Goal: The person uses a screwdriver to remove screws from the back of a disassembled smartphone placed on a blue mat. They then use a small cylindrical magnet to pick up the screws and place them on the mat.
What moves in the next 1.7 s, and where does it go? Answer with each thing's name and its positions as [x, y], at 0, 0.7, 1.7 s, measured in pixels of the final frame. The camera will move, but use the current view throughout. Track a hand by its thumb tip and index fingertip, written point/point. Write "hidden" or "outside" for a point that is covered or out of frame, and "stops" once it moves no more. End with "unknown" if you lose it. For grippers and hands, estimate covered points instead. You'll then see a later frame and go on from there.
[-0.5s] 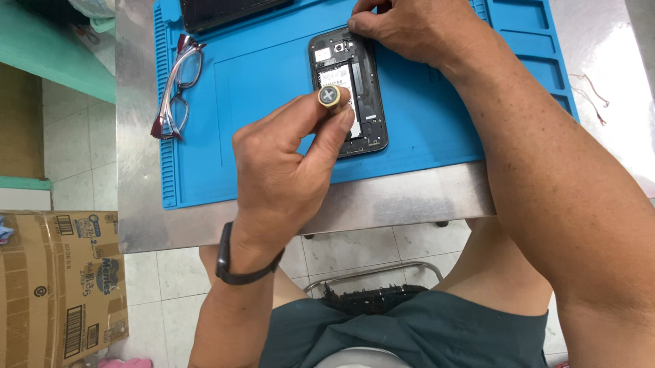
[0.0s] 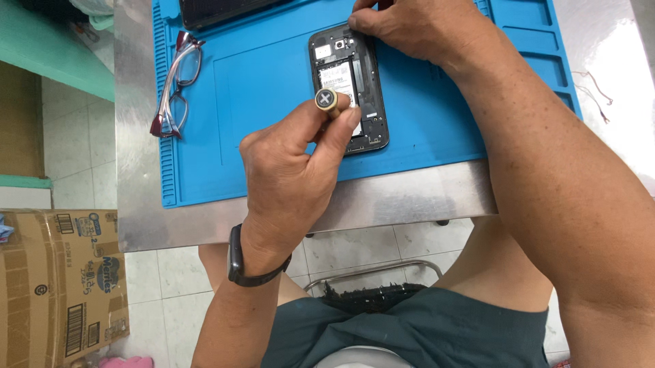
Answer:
left hand: [351, 115]/[348, 107] [347, 114]/[352, 94] [352, 118]/[352, 104]

